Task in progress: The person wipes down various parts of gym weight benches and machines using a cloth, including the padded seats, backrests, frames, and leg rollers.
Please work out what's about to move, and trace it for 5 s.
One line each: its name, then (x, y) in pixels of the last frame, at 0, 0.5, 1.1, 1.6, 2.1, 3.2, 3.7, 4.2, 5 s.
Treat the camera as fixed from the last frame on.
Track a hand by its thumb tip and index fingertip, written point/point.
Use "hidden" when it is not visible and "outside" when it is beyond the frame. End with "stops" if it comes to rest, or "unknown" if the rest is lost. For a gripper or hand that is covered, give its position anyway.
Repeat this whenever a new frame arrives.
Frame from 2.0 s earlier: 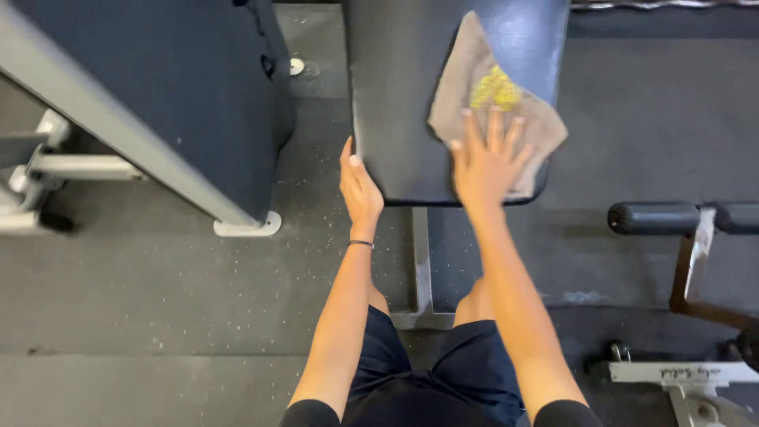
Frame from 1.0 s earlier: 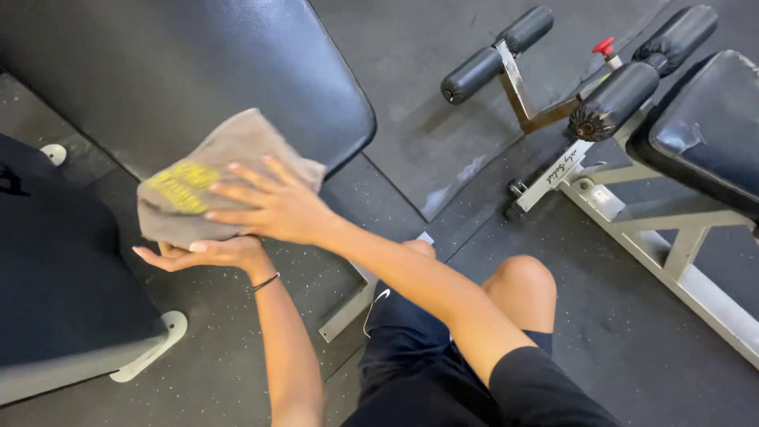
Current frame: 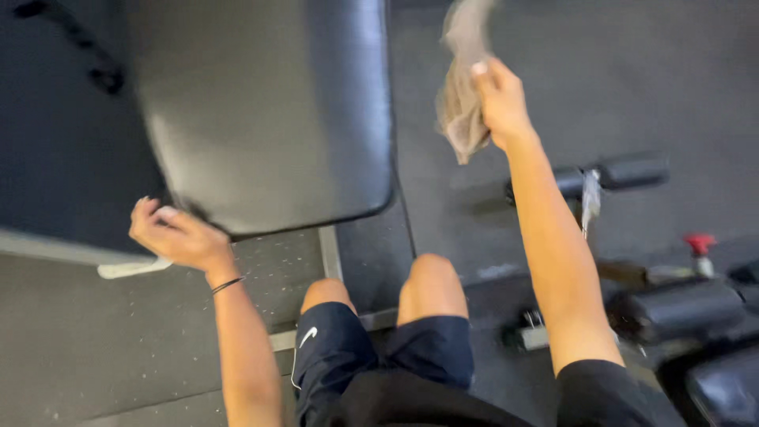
gray cloth with yellow logo: (466, 85) (740, 77) (638, 139) (567, 213) (475, 204) (512, 209) (521, 206) (510, 230) (523, 224)
left hand: (158, 216)/(153, 205) outside (545, 6)/outside (532, 162)/(571, 184) (450, 185)/(478, 192) (417, 198)/(427, 194) (444, 169)/(456, 176) (528, 139)/(545, 140) (565, 185)/(553, 185)
right hand: (477, 65)/(471, 55) (663, 89)/(664, 131) (610, 126)/(620, 128) (540, 195)/(552, 196) (443, 184)/(455, 185) (491, 211)/(527, 203) (515, 190)/(533, 215) (486, 221)/(528, 231) (489, 219)/(542, 202)

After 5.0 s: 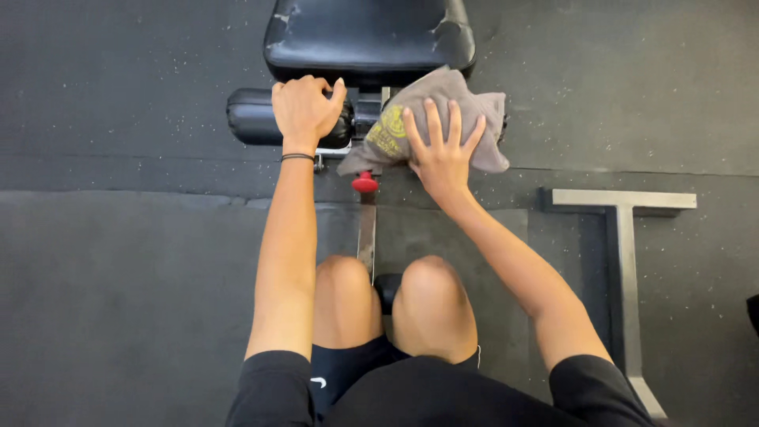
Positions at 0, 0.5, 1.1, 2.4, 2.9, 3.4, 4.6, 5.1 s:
gray cloth with yellow logo: (429, 122) (411, 108) (423, 111) (457, 111) (455, 128) (457, 138) (463, 124) (458, 136)
left hand: (340, 83)/(329, 99) (334, 89)/(330, 93) (341, 75)/(328, 110) (414, 160)/(408, 99) (408, 146)/(408, 98) (397, 130)/(410, 99) (407, 147)/(416, 95) (401, 144)/(408, 96)
right hand: (415, 162)/(407, 107) (395, 142)/(399, 91) (403, 149)/(411, 86) (452, 103)/(476, 88) (427, 138)/(422, 111) (456, 82)/(458, 99) (433, 114)/(445, 97) (434, 96)/(445, 96)

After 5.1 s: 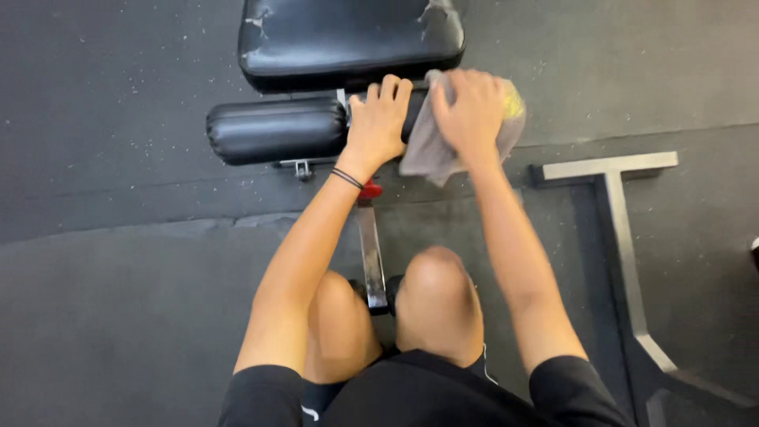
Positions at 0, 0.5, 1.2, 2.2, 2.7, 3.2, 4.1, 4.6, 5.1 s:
gray cloth with yellow logo: (463, 126) (461, 127) (471, 134) (472, 107) (451, 114) (442, 132) (439, 121) (433, 125) (479, 126)
left hand: (401, 141)/(403, 90) (404, 144)/(394, 86) (406, 152)/(399, 90) (405, 146)/(394, 88) (382, 127)/(390, 85) (387, 122)/(388, 96) (389, 115)/(384, 108) (379, 117)/(383, 106) (398, 147)/(390, 91)
right hand: (433, 87)/(443, 85) (429, 105)/(437, 84) (437, 81)/(443, 82) (431, 106)/(441, 88) (408, 83)/(417, 80) (403, 99)/(411, 81) (399, 103)/(407, 82) (396, 88)/(403, 83) (454, 94)/(458, 88)

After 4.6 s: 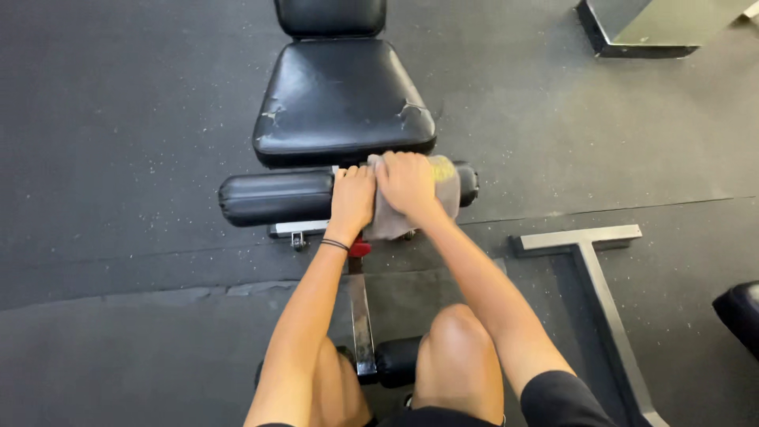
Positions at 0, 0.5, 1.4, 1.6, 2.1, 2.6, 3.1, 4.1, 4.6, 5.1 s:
gray cloth with yellow logo: (413, 195) (451, 195) (456, 199) (456, 216) (449, 201) (444, 181) (422, 193) (398, 192) (385, 191) (380, 200)
left hand: (367, 189)/(371, 180) (383, 214)/(376, 168) (382, 214)/(379, 161) (396, 218)/(387, 157) (398, 214)/(390, 161) (391, 214)/(390, 149) (314, 164)/(297, 172) stops
right hand: (381, 165)/(387, 161) (428, 170)/(432, 165) (479, 165)/(473, 160) (478, 163)/(470, 161) (457, 157)/(461, 158) (406, 163)/(412, 161) (386, 175)/(391, 169) (356, 185)/(359, 171) (324, 177)/(344, 171) (343, 214)/(344, 173)

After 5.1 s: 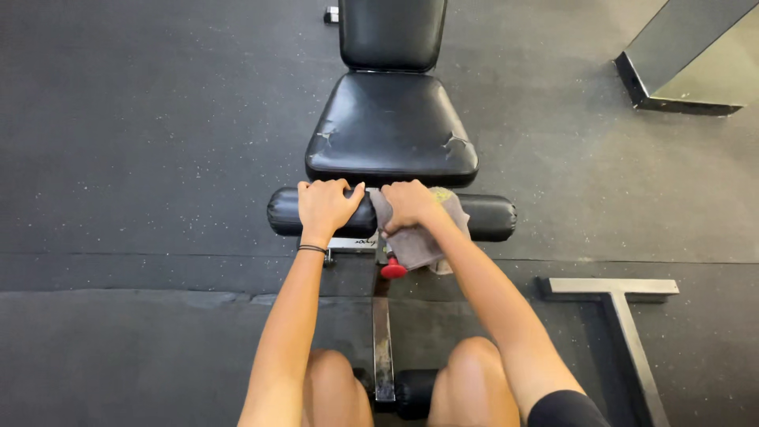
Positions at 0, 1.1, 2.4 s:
gray cloth with yellow logo: (421, 228) (425, 223) (410, 251)
right hand: (384, 237)/(389, 198) (406, 208)/(392, 188) (378, 274)/(373, 253)

